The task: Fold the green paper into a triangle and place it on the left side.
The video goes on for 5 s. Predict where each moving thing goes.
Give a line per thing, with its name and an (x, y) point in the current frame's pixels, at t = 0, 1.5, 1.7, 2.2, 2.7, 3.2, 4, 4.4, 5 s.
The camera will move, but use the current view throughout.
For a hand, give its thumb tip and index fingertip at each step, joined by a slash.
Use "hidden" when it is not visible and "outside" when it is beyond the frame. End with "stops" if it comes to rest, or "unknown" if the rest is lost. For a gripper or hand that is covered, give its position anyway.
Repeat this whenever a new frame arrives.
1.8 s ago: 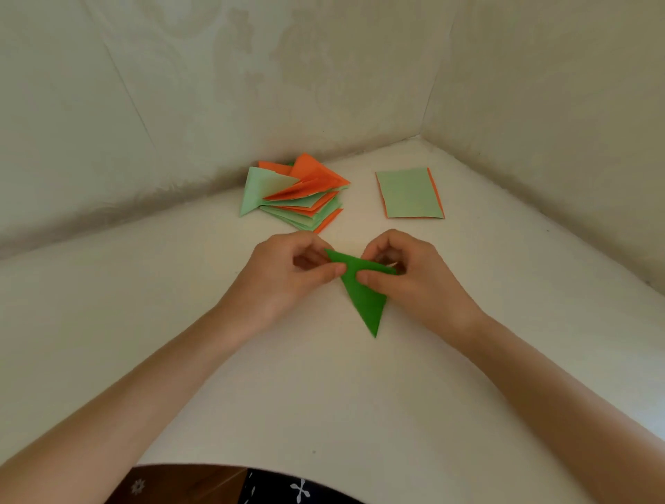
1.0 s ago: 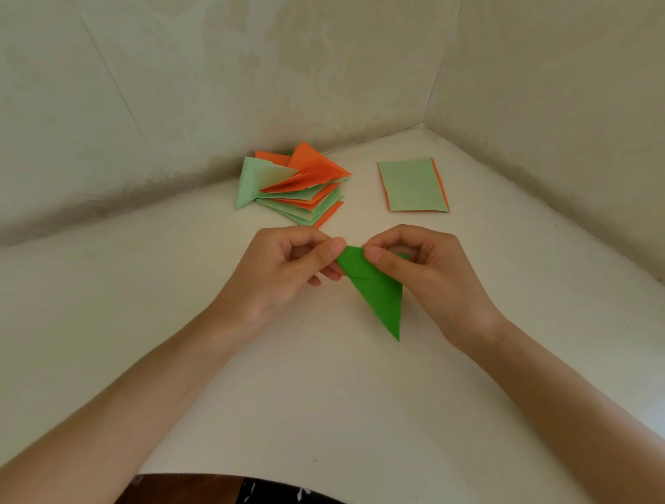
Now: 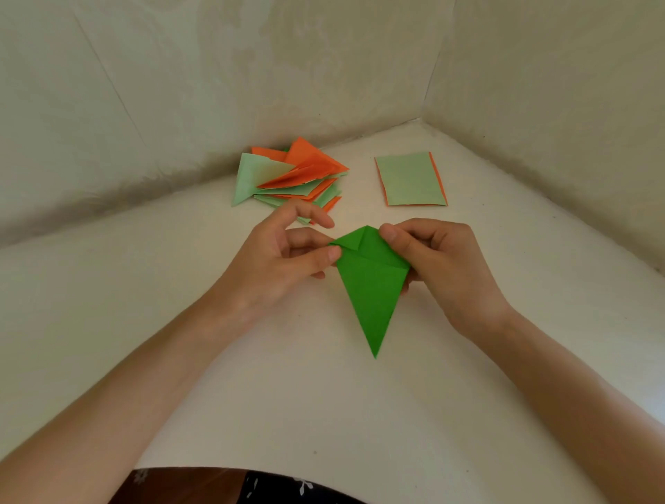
dark green paper: (372, 282) (375, 288) (382, 269) (379, 273) (365, 284) (376, 269) stops
left hand: (337, 252)/(335, 232) (335, 264)/(342, 257) (333, 253)/(340, 245) (319, 241)/(345, 242) (334, 256)/(337, 243) (343, 272)/(348, 241) (343, 265)/(339, 261) (335, 293)/(346, 283) (335, 303)/(340, 291)
right hand: (379, 226)/(368, 244) (364, 261)/(372, 237) (373, 256)/(375, 239) (405, 259)/(365, 255) (372, 254)/(363, 256) (377, 250)/(367, 250) (378, 243)/(371, 254) (402, 273)/(362, 266) (427, 298)/(385, 285)

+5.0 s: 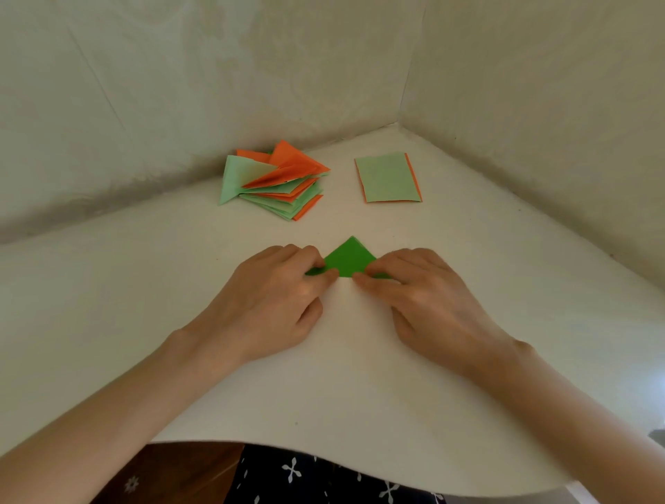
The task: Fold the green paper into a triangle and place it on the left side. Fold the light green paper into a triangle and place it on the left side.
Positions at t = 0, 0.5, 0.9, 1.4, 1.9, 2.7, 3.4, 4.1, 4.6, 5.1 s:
dark green paper: (351, 261) (347, 261) (348, 261) (341, 266) (288, 151) (300, 177) (290, 146) stops
light green paper: (388, 178) (388, 178) (388, 178) (388, 178) (388, 178) (382, 163) (373, 196) (357, 253) (355, 251) (338, 270)
left hand: (315, 290)/(321, 282) (307, 300)/(323, 280) (316, 294)/(325, 290) (325, 270)/(322, 242) (262, 161)/(273, 153) (282, 193)/(283, 198) (333, 234)/(334, 203) (355, 283)/(344, 278) (368, 253)/(346, 258) (366, 259)/(352, 244)
right hand: (399, 283)/(363, 274) (391, 271)/(335, 255) (362, 244)/(358, 225) (342, 259)/(340, 234) (310, 152)/(295, 145) (364, 191)/(345, 173) (375, 204)/(390, 221) (371, 274)/(364, 273) (383, 261)/(391, 271) (379, 254)/(389, 269)

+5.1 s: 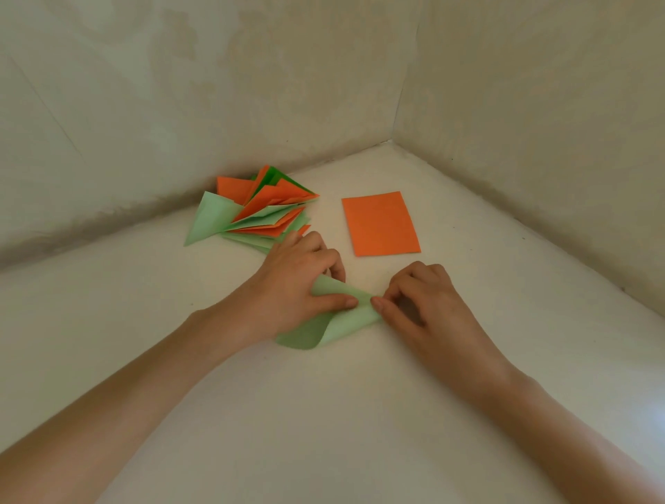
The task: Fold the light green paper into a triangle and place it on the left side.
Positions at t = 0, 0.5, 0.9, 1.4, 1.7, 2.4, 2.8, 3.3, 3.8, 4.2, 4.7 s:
light green paper: (328, 314) (326, 287) (307, 300) (326, 284) (330, 284) (330, 294) (330, 299) (335, 301) (325, 278) (329, 282) (324, 275)
left hand: (359, 299)/(343, 282) (328, 255)/(315, 250) (327, 271)/(318, 256) (331, 267)/(339, 253) (345, 297)/(346, 254) (347, 278)/(350, 238) (345, 275)/(363, 258) (344, 280)/(359, 248) (330, 260)/(336, 244) (334, 264)/(342, 242) (322, 257)/(336, 238)
right hand: (373, 297)/(385, 310) (361, 239)/(350, 213) (369, 298)/(355, 299) (351, 273)/(356, 279) (358, 267)/(360, 279) (356, 271)/(367, 289) (355, 274)/(369, 291) (359, 271)/(373, 291) (374, 263)/(361, 263) (371, 261)/(369, 263) (384, 260)/(371, 249)

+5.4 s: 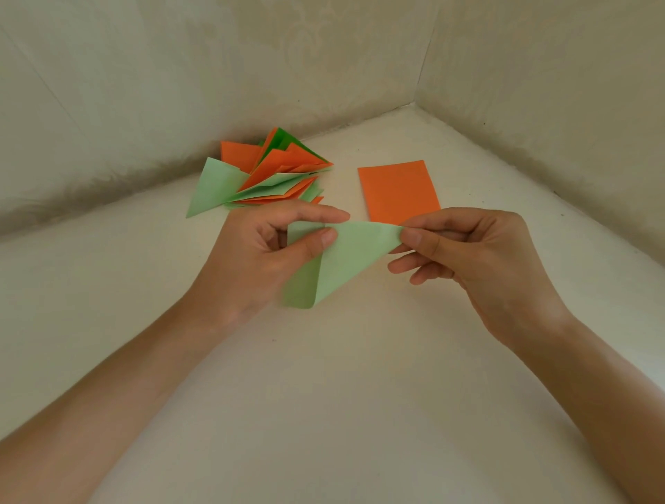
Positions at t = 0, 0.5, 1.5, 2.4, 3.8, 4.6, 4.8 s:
light green paper: (341, 257) (342, 258) (337, 277) (339, 251) (333, 285) (361, 276) (326, 278)
left hand: (338, 234)/(349, 213) (340, 234)/(355, 217) (335, 256)/(345, 249) (339, 229)/(349, 213) (315, 272)/(344, 273) (367, 306)/(361, 288) (320, 332)/(322, 311)
right hand: (404, 234)/(396, 230) (405, 233)/(400, 227) (392, 259)/(396, 270) (405, 230)/(396, 238) (433, 270)/(380, 262) (436, 277)/(380, 263) (441, 279)/(382, 264)

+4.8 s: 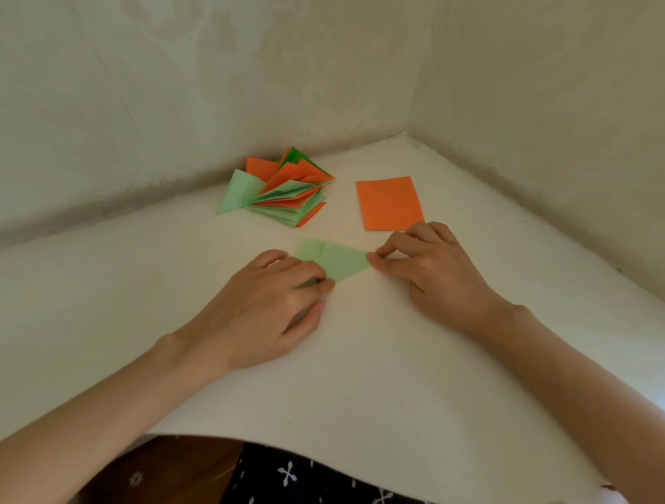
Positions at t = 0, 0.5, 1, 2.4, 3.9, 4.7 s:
light green paper: (325, 262) (334, 248) (351, 262) (351, 275) stops
left hand: (319, 299)/(321, 289) (333, 284)/(316, 275) (347, 267)/(327, 275) (341, 266)/(338, 263) (336, 263)/(335, 259) (338, 268)/(339, 242)
right hand: (417, 264)/(372, 256) (383, 290)/(390, 283) (369, 225)/(368, 225) (367, 237)/(353, 239) (388, 235)/(355, 239) (354, 228)/(358, 240)

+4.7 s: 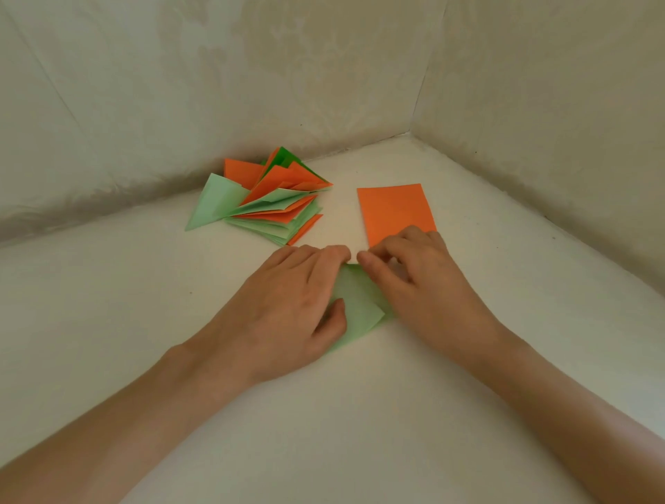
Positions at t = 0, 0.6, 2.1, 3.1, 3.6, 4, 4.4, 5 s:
light green paper: (356, 304) (359, 313) (372, 313) (378, 296) (375, 289) (373, 304) (379, 330) (357, 298)
left hand: (340, 300)/(340, 265) (334, 268)/(337, 253) (336, 271)/(339, 277) (331, 263)/(336, 256) (325, 265)/(330, 254) (339, 289)/(337, 273) (345, 302)/(344, 292) (315, 270)/(324, 264)
right hand: (360, 249)/(363, 262) (349, 264)/(353, 262) (341, 285)/(347, 276) (388, 271)/(341, 258) (357, 256)/(346, 263) (349, 277)/(348, 288) (343, 289)/(343, 298) (365, 262)/(364, 275)

